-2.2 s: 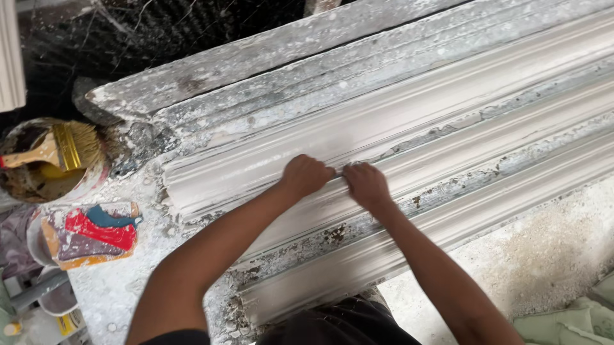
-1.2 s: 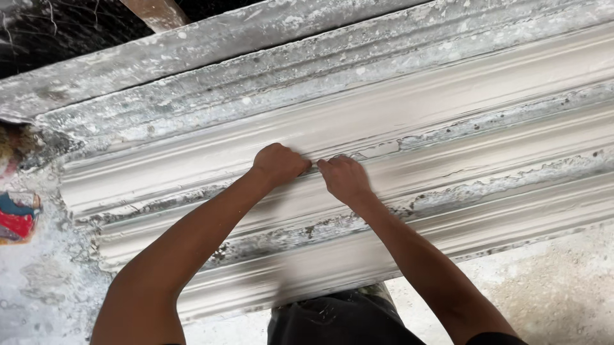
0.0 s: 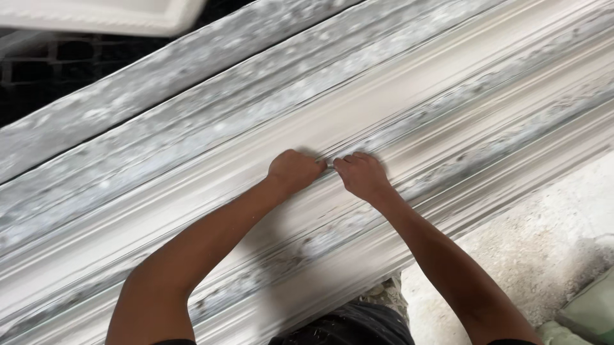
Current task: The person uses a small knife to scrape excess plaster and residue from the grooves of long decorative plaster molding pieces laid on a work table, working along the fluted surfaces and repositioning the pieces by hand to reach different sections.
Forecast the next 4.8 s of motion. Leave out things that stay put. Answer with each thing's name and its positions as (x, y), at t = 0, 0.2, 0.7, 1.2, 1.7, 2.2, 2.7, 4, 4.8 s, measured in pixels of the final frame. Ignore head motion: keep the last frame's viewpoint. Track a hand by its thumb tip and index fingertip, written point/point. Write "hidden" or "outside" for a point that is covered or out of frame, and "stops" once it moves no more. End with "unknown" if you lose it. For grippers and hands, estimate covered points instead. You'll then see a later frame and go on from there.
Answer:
small plaster-covered knife: (329, 163) (376, 130) (438, 92) (544, 43) (550, 33) outside outside outside outside
left hand: (314, 171)/(312, 174) (363, 136)/(363, 140) (429, 98)/(418, 103) (528, 50)/(519, 58) (542, 36)/(533, 43) outside outside outside outside
right hand: (338, 168)/(340, 168) (388, 134)/(389, 132) (449, 96)/(444, 94) (555, 45)/(555, 47) (559, 41)/(562, 39) outside outside outside outside

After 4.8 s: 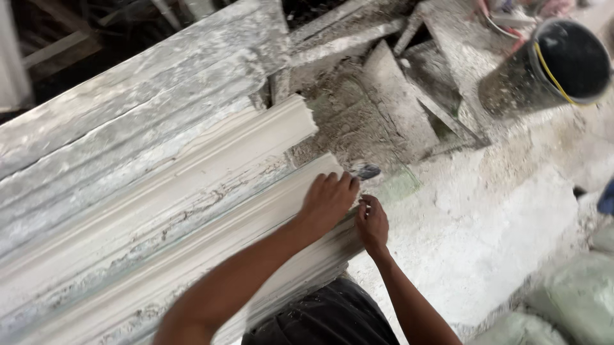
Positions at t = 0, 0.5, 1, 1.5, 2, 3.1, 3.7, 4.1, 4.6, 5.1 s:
small plaster-covered knife: (357, 175) (260, 272) outside outside outside outside outside outside outside outside
left hand: (338, 198)/(347, 182) (271, 292)/(254, 274) outside outside outside outside outside outside outside outside
right hand: (362, 204)/(364, 198) (346, 210)/(347, 198) outside/(201, 340) outside outside outside outside outside outside outside

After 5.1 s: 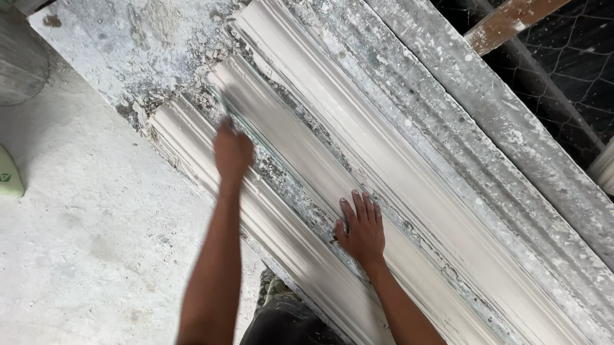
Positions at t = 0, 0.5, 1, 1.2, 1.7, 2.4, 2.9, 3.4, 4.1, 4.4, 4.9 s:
small plaster-covered knife: (224, 114) (267, 161) (293, 242) (291, 216) (266, 163) (315, 216) (298, 201) (325, 229) (328, 220) (375, 267) (357, 242)
left hand: (238, 138)/(226, 117) (280, 186)/(267, 171) (291, 261)/(286, 244) (278, 228)/(280, 212) (245, 174)/(262, 171) (299, 222)/(300, 218) (269, 191)/(290, 199) (308, 230)/(321, 228) (312, 222)/(317, 211) (363, 271)/(368, 257) (339, 244)/(347, 233)
right hand: (340, 220)/(344, 200) (340, 217)/(345, 196) (365, 282)/(369, 266) (388, 313)/(397, 301) (368, 299)/(392, 296) (361, 302)/(393, 302) (365, 302)/(397, 303) (366, 301)/(399, 303) (365, 297)/(397, 298) (367, 296)/(399, 299) (368, 292)/(398, 299)

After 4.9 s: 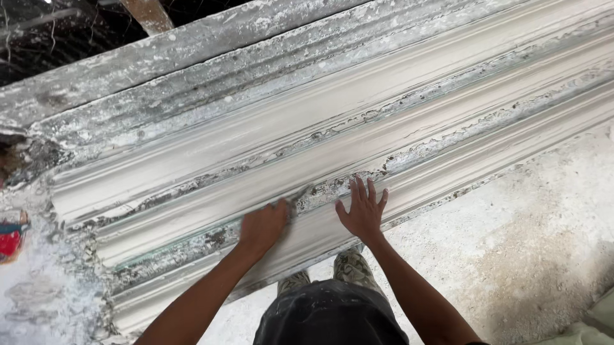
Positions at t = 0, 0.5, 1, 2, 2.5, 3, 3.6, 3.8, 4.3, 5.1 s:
small plaster-covered knife: (291, 199) (323, 187) (313, 196) (360, 171) (434, 138) (390, 153) (374, 161) (406, 152) (372, 162) (446, 127)
left hand: (284, 215)/(281, 204) (317, 200)/(320, 195) (310, 214)/(313, 198) (353, 190)/(355, 181) (430, 152)/(431, 147) (389, 167)/(391, 155) (368, 176)/(375, 164) (401, 168)/(396, 163) (368, 176)/(371, 164) (444, 141)/(440, 135)
right hand: (338, 203)/(353, 181) (402, 165)/(411, 147) (402, 166)/(410, 149) (411, 176)/(426, 158) (450, 156)/(458, 140) (490, 119)/(495, 105) (499, 116)/(503, 104) (501, 116)/(507, 102) (505, 115)/(510, 104) (559, 90)/(565, 73)

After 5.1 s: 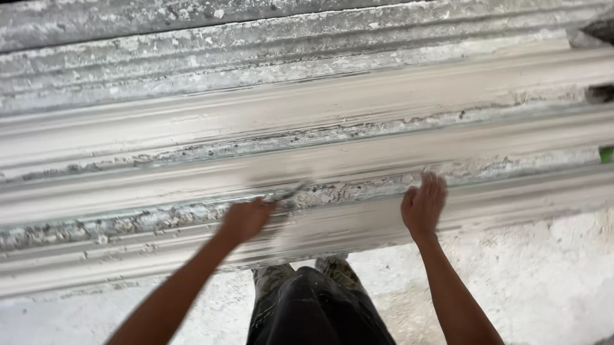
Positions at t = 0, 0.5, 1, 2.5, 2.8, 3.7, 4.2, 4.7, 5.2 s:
small plaster-covered knife: (279, 197) (344, 192) (349, 190) (385, 180) (374, 182) (405, 170) (385, 174) (431, 167) (447, 169)
left hand: (267, 213)/(273, 204) (334, 207)/(341, 199) (341, 200)/(325, 200) (370, 199)/(379, 188) (369, 199)/(377, 190) (393, 181)/(395, 177) (390, 187)/(389, 180) (420, 183)/(422, 179) (433, 183)/(434, 178)
right hand: (410, 188)/(421, 172) (405, 187)/(415, 171) (400, 186)/(412, 171) (429, 178)/(439, 165) (433, 183)/(442, 168) (494, 185)/(495, 175) (508, 167)/(519, 152) (511, 168)/(525, 153) (514, 170)/(528, 155)

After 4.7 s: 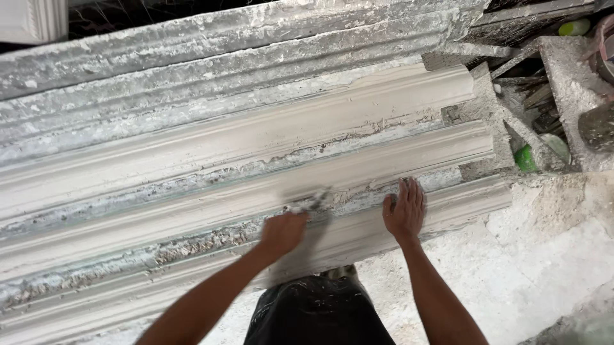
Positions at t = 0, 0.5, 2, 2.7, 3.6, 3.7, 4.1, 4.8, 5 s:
small plaster-covered knife: (310, 205) (322, 207) (356, 192) (370, 184) (399, 177) (398, 176) (416, 168) (419, 164) (445, 158)
left hand: (297, 224)/(304, 218) (307, 224)/(312, 216) (346, 210)/(354, 202) (359, 200)/(358, 197) (392, 191)/(396, 187) (387, 192)/(391, 188) (404, 183)/(411, 178) (418, 179)/(422, 174) (437, 174)/(436, 173)
right hand: (390, 196)/(402, 179) (393, 198)/(404, 182) (394, 197)/(405, 180) (394, 197)/(405, 180) (389, 202)/(404, 184) (388, 205)/(401, 189) (466, 183)/(470, 172) (472, 166)/(483, 150) (472, 166)/(483, 150)

